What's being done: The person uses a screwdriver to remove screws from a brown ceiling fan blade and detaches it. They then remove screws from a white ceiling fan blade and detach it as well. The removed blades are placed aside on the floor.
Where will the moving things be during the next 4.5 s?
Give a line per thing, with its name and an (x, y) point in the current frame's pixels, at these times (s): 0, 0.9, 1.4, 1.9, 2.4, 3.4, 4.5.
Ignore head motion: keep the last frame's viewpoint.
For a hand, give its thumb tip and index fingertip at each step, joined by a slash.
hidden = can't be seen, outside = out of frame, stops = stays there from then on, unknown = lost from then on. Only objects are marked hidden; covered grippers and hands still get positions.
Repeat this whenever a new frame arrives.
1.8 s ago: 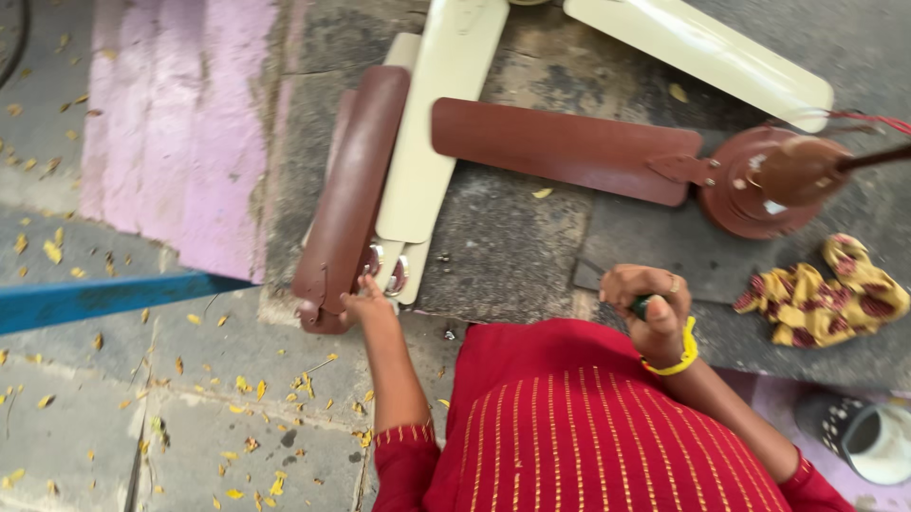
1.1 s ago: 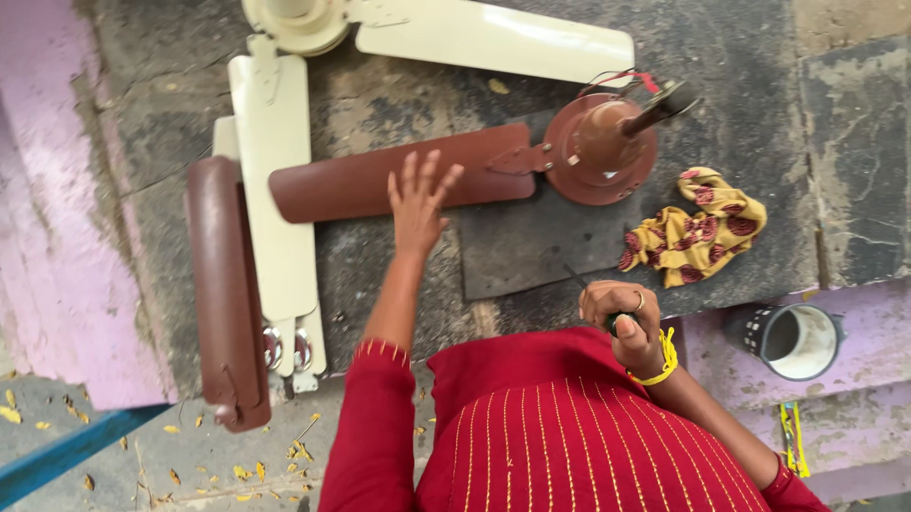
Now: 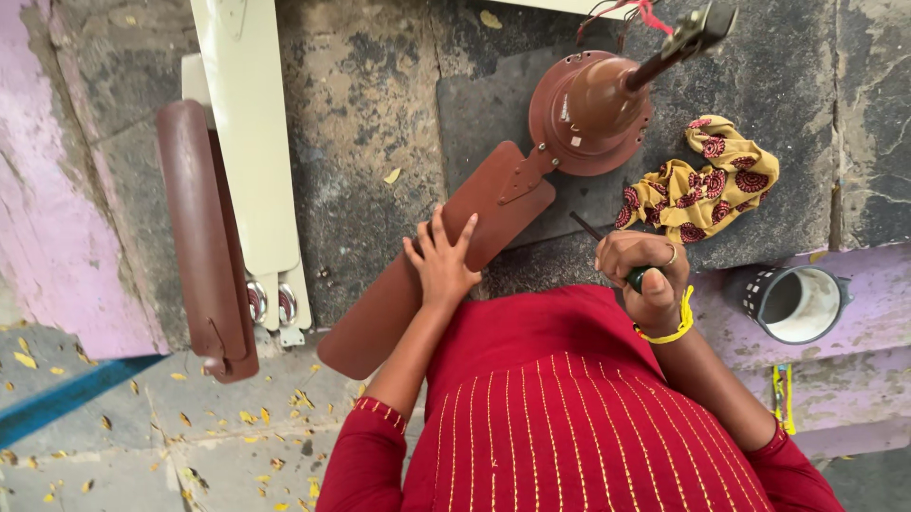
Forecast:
green-handled screwdriver: (623, 265) (602, 236) (584, 248) (568, 250) (557, 249) (587, 248) (571, 248)
brown ceiling fan with one blade: (584, 119) (543, 161) (553, 150) (563, 149) (563, 152) (561, 136) (571, 113)
left hand: (480, 276)/(474, 214) (481, 250)/(472, 231) (524, 209)/(525, 196) (525, 203)/(524, 194) (524, 206)/(524, 198) (523, 208)/(519, 194) (519, 212)/(516, 196)
right hand: (656, 279)/(626, 275) (683, 260)/(651, 244) (636, 286)/(624, 256) (579, 288)/(588, 259) (571, 272)/(571, 275) (622, 258)/(620, 283) (573, 276)/(590, 291)

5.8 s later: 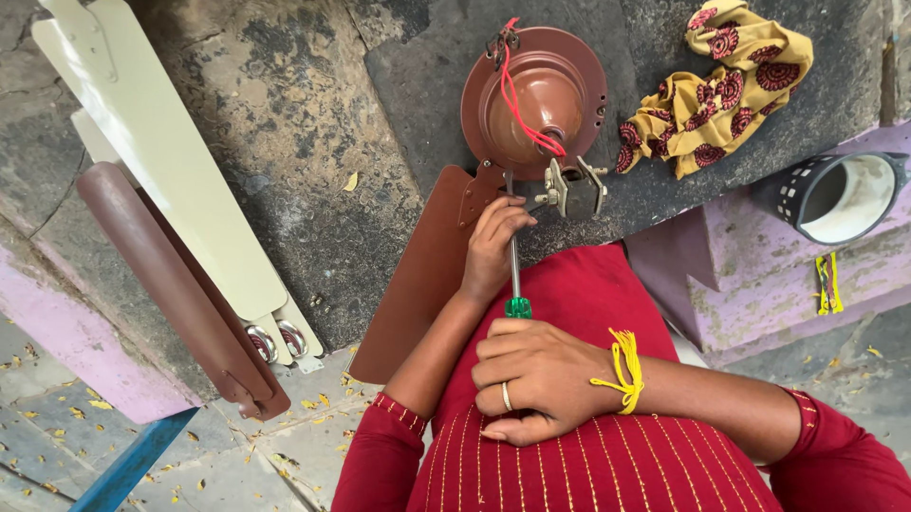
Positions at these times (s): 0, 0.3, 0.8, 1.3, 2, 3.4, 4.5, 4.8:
green-handled screwdriver: (518, 303) (514, 299) (517, 297) (527, 303) (518, 281) (494, 286) (577, 311) (582, 307)
left hand: (521, 231)/(529, 219) (515, 231)/(521, 221) (512, 231)/(520, 224) (516, 229)/(525, 224) (512, 218)/(523, 209) (490, 217)/(495, 208) (528, 217)/(536, 208) (525, 220)/(535, 208)
right hand: (489, 437)/(505, 409) (491, 421)/(499, 403) (484, 414)/(508, 394) (499, 423)/(522, 402) (495, 367)/(512, 364) (416, 390)/(417, 381) (579, 432)/(608, 404) (604, 409)/(619, 392)

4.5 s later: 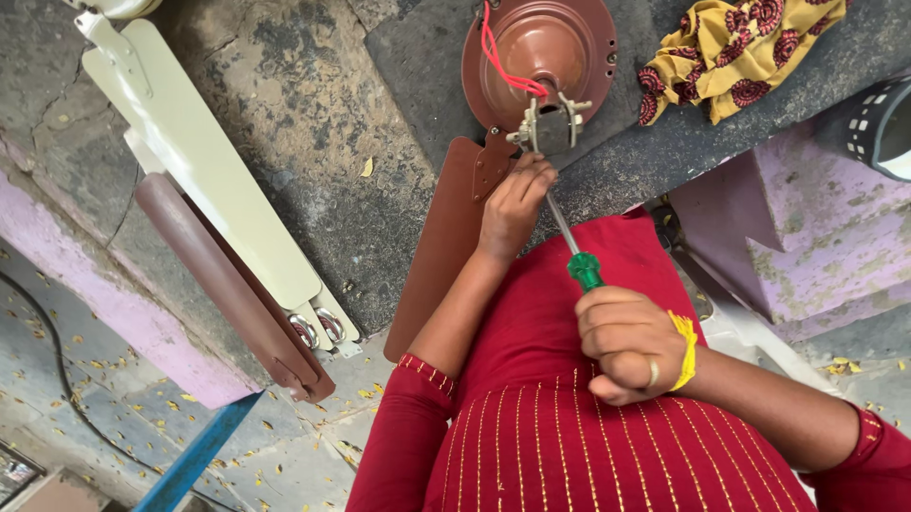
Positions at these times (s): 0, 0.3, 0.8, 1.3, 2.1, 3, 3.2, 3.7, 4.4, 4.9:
green-handled screwdriver: (582, 266) (587, 260) (540, 247) (481, 214) hidden hidden hidden (495, 182) (530, 179) (530, 222)
brown ceiling fan with one blade: (537, 64) (537, 64) (538, 63) (538, 64) (538, 63) (528, 42) (527, 35) (532, 40) (521, 52) (523, 48)
left hand: (544, 182)/(550, 171) (541, 185)/(550, 172) (529, 185)/(538, 175) (515, 172)/(518, 161) (519, 199)/(517, 162) (519, 157)/(518, 141) (517, 150)/(518, 132) (520, 147)/(513, 124) (511, 147)/(517, 138) (523, 148)/(524, 134)
right hand: (588, 391)/(624, 363) (612, 365)/(635, 349) (505, 337)/(555, 334) (419, 345)/(438, 320) (426, 323)/(427, 292) (533, 234)/(497, 223) (549, 228)/(511, 220) (521, 230)/(504, 210) (537, 234)/(507, 215) (529, 242)/(507, 221)

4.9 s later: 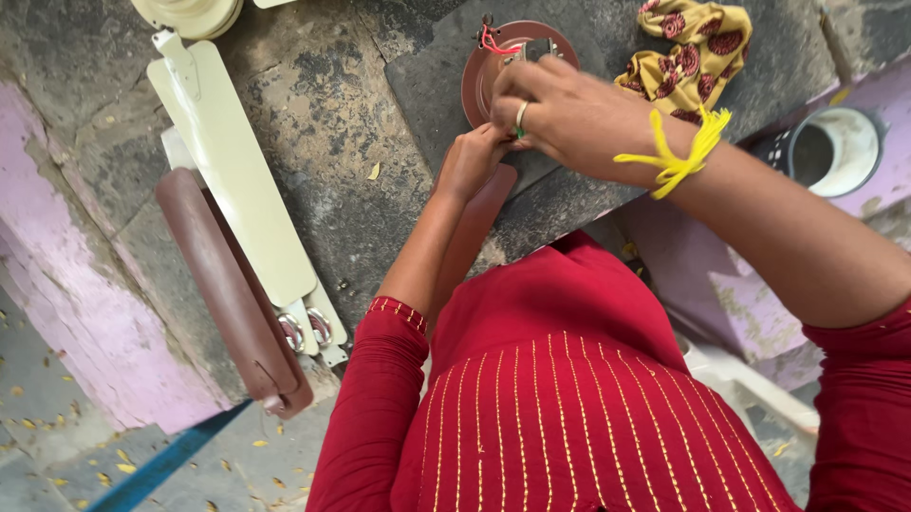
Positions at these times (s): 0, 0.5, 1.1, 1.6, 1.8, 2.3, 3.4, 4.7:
green-handled screwdriver: (518, 131) hidden hidden (519, 109) (522, 120) hidden (587, 155) (443, 215)
brown ceiling fan with one blade: (510, 60) (527, 70) (528, 68) (524, 61) (525, 62) (521, 71) (521, 84) (497, 104)
left hand: (510, 142)/(511, 129) (505, 150)/(505, 141) (503, 149)/(504, 133) (505, 141)/(501, 132) (505, 143)/(507, 134) (516, 148)/(516, 135) (496, 152)/(495, 148) (375, 252)/(369, 251)
right hand: (518, 152)/(500, 128) (532, 170)/(522, 165) (538, 157)/(508, 147) (515, 142)/(503, 121) (540, 141)/(502, 135) (555, 144)/(514, 139) (616, 181)/(596, 164) (476, 222)/(467, 221)

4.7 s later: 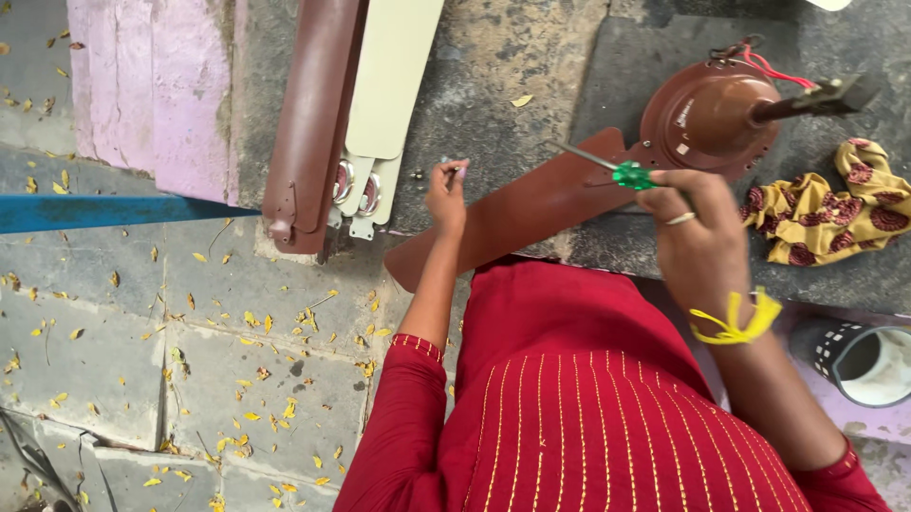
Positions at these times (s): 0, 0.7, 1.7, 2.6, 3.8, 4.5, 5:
green-handled screwdriver: (626, 175) (582, 171) (736, 213) (724, 208) (714, 128) (696, 118) (701, 126)
brown ceiling fan with one blade: (707, 122) (707, 122) (725, 106) stops
small metal screw: (447, 162) (415, 169) hidden hidden hidden hidden hidden
left hand: (460, 167)/(457, 162) (412, 169)/(413, 161) (635, 159)/(640, 137) (636, 152)/(640, 141) (634, 153)/(640, 141) (632, 151)/(633, 143) (634, 150)/(642, 134)
right hand: (649, 202)/(648, 195) (602, 199)/(598, 189) (730, 237)/(764, 240) (719, 227)/(752, 258) (730, 165)/(736, 163) (720, 156)/(712, 152) (750, 175)/(740, 153)

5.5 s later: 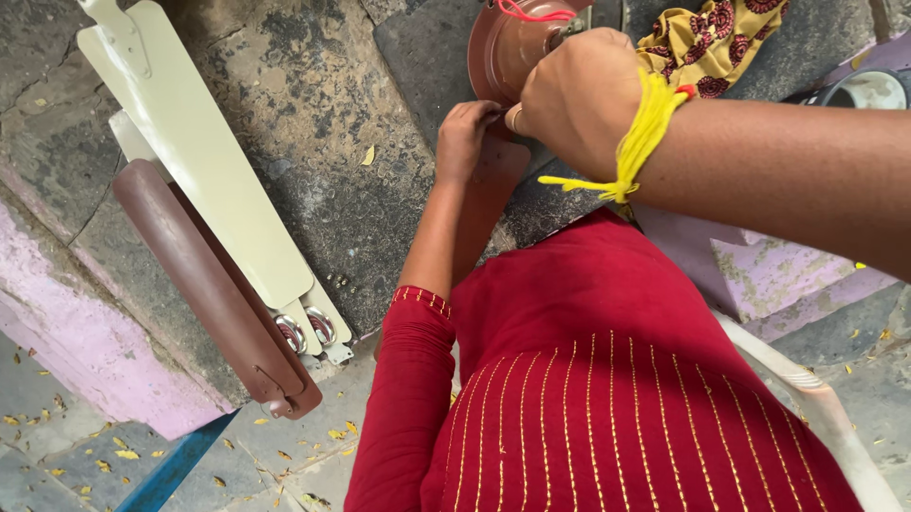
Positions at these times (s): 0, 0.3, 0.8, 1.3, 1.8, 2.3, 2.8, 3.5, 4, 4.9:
green-handled screwdriver: (501, 112) (500, 110) (498, 105) (498, 109) hidden hidden hidden hidden hidden (520, 66)
brown ceiling fan with one blade: (521, 48) (520, 49) (515, 52) (516, 55) (508, 55) (506, 60) (502, 58) (498, 43) (510, 52) (492, 32)
right hand: (563, 123)/(530, 116) (552, 120)/(535, 113) (560, 112)/(543, 107) (555, 127)/(536, 122) (549, 122)/(532, 112) (562, 118)/(540, 113) (549, 133)/(545, 126) (526, 129)/(509, 104) (528, 148)/(553, 119) (501, 113)/(493, 96)

